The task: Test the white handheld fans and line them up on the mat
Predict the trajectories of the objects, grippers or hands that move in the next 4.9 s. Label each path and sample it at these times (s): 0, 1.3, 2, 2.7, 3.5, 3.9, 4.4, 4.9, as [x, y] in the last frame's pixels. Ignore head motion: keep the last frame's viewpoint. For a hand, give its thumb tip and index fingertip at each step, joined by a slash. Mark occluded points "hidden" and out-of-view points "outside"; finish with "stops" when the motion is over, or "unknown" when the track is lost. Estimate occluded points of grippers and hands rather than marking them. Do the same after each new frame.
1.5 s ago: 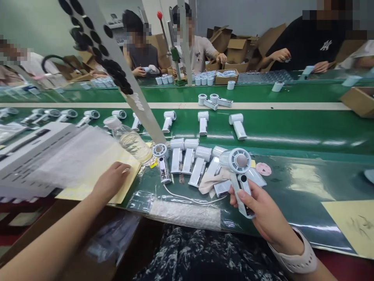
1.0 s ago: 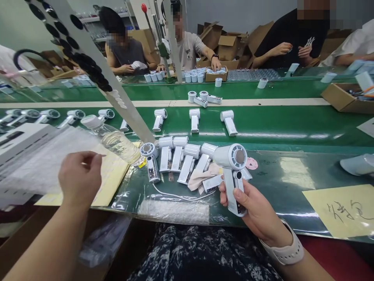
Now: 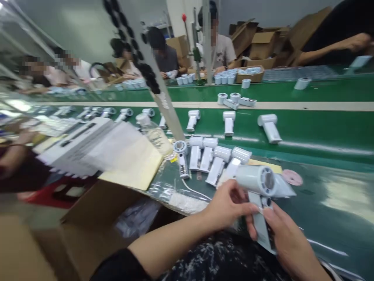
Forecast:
white handheld fan: [258, 199] [274, 203] [277, 200] [255, 191] [275, 196] [259, 192] [256, 202] [293, 200]
translucent plastic bag: hidden [232, 176] [230, 178] [223, 168] [224, 168] [222, 161] [238, 166] [253, 173]
left hand: [264, 210]/[242, 201] [228, 172]/[234, 167] [235, 177]/[234, 180] [242, 174]/[244, 166] [240, 189]/[246, 171] [236, 184]/[230, 168] [234, 168]/[227, 161] [253, 181]/[256, 172]
right hand: [259, 204]/[251, 212] [272, 207]/[264, 203] [274, 204]/[264, 200] [259, 204]/[255, 188] [278, 207]/[264, 194] [267, 204]/[246, 188] [266, 210]/[247, 203] [296, 215]/[292, 198]

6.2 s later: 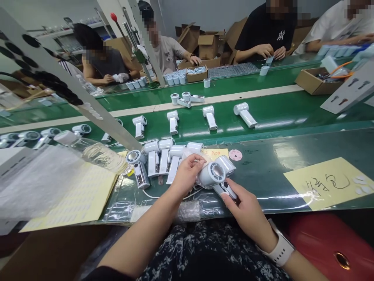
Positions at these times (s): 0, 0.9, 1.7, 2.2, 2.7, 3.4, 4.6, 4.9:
white handheld fan: [217, 180] [225, 180] hidden hidden hidden hidden hidden hidden
translucent plastic bag: [202, 168] [209, 150] hidden hidden hidden hidden hidden hidden
white handheld fan: [226, 166] [226, 166] [226, 166] [226, 166] [226, 166] [214, 174] [217, 152] [212, 141]
white handheld fan: [245, 114] [245, 114] [245, 114] [251, 111] [230, 117] [160, 163] [154, 157] [153, 155]
white handheld fan: [210, 117] [210, 117] [210, 117] [210, 117] [212, 123] [148, 185] [139, 170] [136, 167]
left hand: [204, 162]/[204, 164] [210, 190]/[226, 181] unknown
right hand: [222, 193]/[219, 179] [222, 177]/[219, 190] [217, 184]/[214, 161] [243, 118]/[243, 124] [222, 122]/[228, 130] [216, 174]/[216, 156] [220, 178]/[227, 183] [216, 163]/[225, 159]

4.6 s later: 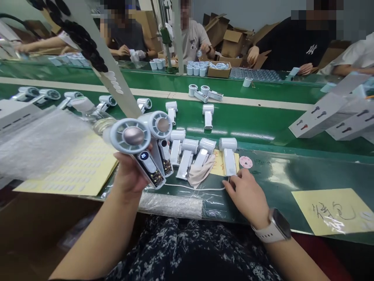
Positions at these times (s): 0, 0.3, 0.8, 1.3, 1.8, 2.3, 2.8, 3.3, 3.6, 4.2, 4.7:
white handheld fan: [228, 155] [225, 142] [223, 142] [225, 140] [219, 160] stops
white handheld fan: [177, 146] [176, 143] [165, 147] [158, 153] [183, 147] [195, 149] [185, 152] [196, 153] [193, 152] [206, 158] [209, 160]
white handheld fan: [158, 156] [156, 151] [145, 155] [141, 164] [162, 156] [172, 162] [160, 163] [174, 168] [172, 163] [189, 160] [186, 165]
white charging cable: [193, 188] [193, 188] [193, 188] [193, 188] [189, 201] [175, 223] [181, 227] [184, 223] [182, 222] [181, 227] [181, 226]
right hand: [227, 181]/[232, 188] [224, 165]/[233, 163] [226, 165]/[221, 160] [219, 155]/[221, 140] [216, 180]/[213, 183] [199, 193]/[195, 207] [195, 200]/[196, 213] [203, 190]/[201, 205] [193, 202]/[194, 218] [198, 196]/[201, 213] [195, 200]/[200, 216]

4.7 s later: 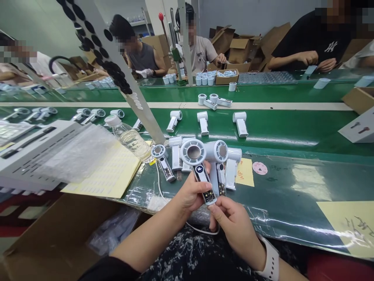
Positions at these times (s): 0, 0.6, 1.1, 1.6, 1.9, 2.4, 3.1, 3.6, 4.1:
white handheld fan: [220, 165] [220, 165] [203, 159] [251, 178] [260, 178] [253, 180] [255, 185] stops
white handheld fan: [199, 169] [192, 172] [185, 162] [195, 162] [214, 167] [218, 171] [218, 178] [215, 173] [218, 176]
white charging cable: [196, 229] [196, 229] [196, 229] [199, 221] stops
left hand: [213, 185]/[206, 172] [172, 168]/[202, 178] [173, 155]/[194, 167] [204, 175]/[212, 162] [221, 186]/[223, 162] [224, 189]/[229, 167] [227, 189]/[227, 180] [225, 183]/[221, 174] [227, 185]/[224, 177]
right hand: [208, 203]/[214, 220] [205, 210]/[209, 224] [208, 216]/[211, 228] [241, 199]/[236, 176] [248, 190]/[248, 177] [249, 192]/[246, 175] [252, 190]/[243, 184] [251, 188]/[243, 189] [251, 189]/[243, 187]

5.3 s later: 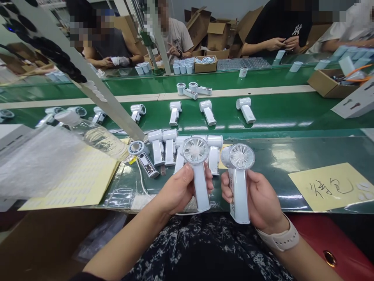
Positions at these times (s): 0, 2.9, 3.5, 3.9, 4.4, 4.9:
white handheld fan: [240, 178] [332, 132] [339, 143] stops
white handheld fan: [198, 169] [322, 133] [333, 143] stops
white handheld fan: [246, 110] [246, 110] [226, 91] [166, 100] [172, 130] [181, 139]
white handheld fan: [207, 112] [207, 112] [211, 94] hidden [171, 157] [169, 150]
left hand: [195, 166]/[208, 170] [202, 154]/[203, 145] [205, 159]/[208, 149] [206, 148]/[207, 142] [174, 158]/[184, 155] [151, 143]/[180, 144]
right hand: [240, 166]/[231, 176] [338, 135]/[341, 125] [223, 116]/[228, 113] [221, 133]/[219, 130] [207, 182]/[214, 190] [197, 188]/[197, 187]

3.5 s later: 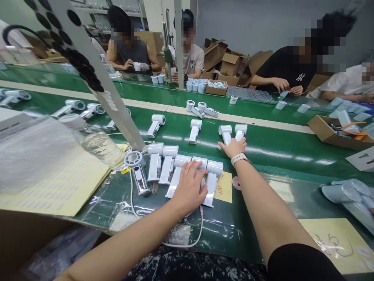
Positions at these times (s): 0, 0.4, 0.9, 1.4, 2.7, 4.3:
white handheld fan: [240, 133] [190, 161] [178, 162] [187, 171] [188, 171] [251, 204]
white handheld fan: [226, 134] hidden [170, 189] [170, 178] [168, 180] [192, 181]
white charging cable: [178, 246] [178, 246] [173, 250] [171, 261] [172, 264] [185, 240]
left hand: [203, 184]/[208, 175] [208, 178]/[209, 170] [175, 189]/[185, 182] [156, 168]/[183, 170] [137, 184]/[179, 188] [189, 187]/[197, 182]
right hand: [228, 141]/[233, 139] [225, 161]/[223, 157] [202, 213]/[208, 224] [192, 223]/[191, 219] [185, 248]/[193, 261] [228, 223]/[228, 199]

